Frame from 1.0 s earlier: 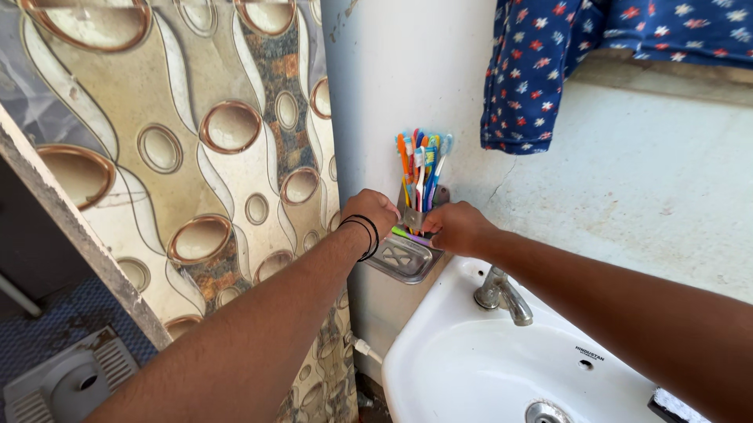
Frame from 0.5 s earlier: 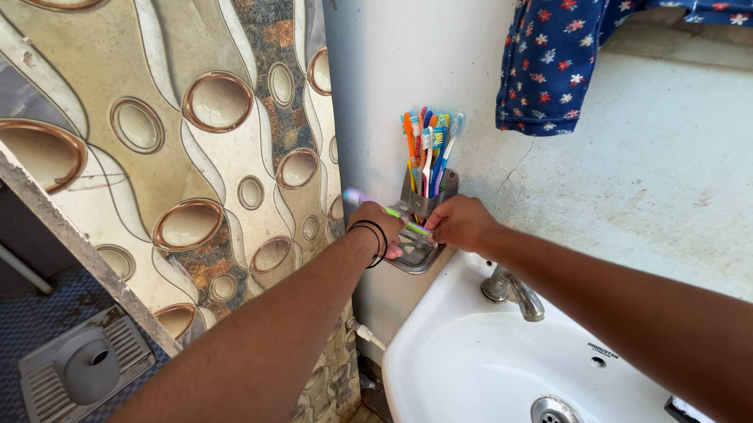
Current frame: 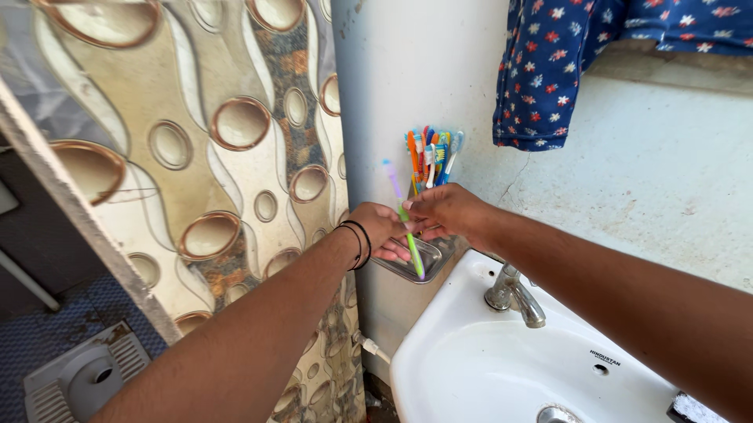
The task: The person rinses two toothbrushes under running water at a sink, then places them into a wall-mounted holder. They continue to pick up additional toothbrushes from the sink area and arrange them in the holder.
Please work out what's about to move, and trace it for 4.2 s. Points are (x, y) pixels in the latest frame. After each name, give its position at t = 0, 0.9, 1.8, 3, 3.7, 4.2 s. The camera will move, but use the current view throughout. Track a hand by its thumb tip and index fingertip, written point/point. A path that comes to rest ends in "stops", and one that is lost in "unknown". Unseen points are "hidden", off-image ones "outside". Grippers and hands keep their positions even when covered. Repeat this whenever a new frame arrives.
green and purple toothbrush: (406, 220) (396, 180) (383, 158) (407, 160) stops
left hand: (412, 229)/(406, 234) (384, 214)/(382, 217) (361, 127)/(358, 133) (401, 127)/(400, 124) (394, 115)/(395, 128) (399, 112)/(407, 123)
right hand: (406, 207)/(406, 219) (397, 162)/(385, 175) (432, 131)/(421, 129) (444, 148)/(438, 131) stops

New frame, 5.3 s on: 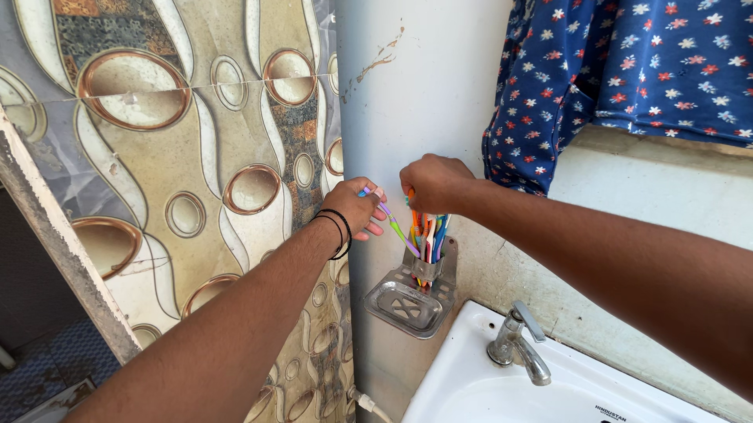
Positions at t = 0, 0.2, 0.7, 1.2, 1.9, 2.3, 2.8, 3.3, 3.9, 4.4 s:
green and purple toothbrush: (394, 224) (393, 224) (395, 222) (408, 219) (412, 224) (416, 242) (416, 234) (416, 238) (419, 240) (413, 243)
left hand: (381, 194)/(384, 202) (381, 192)/(383, 203) (383, 189)/(386, 195) (412, 177)/(400, 191) (415, 185)/(409, 187) (425, 202)/(415, 202) (414, 198)/(408, 199) (414, 197)/(409, 199) (421, 199)/(411, 206) (405, 211)/(420, 190)
right hand: (419, 207)/(413, 197) (419, 203)/(414, 197) (417, 204)/(414, 196) (419, 201)/(415, 196) (429, 193)/(419, 182) (433, 200)/(419, 188) (436, 201)/(422, 189) (431, 198)/(422, 190) (437, 198)/(425, 188) (460, 207)/(442, 195)

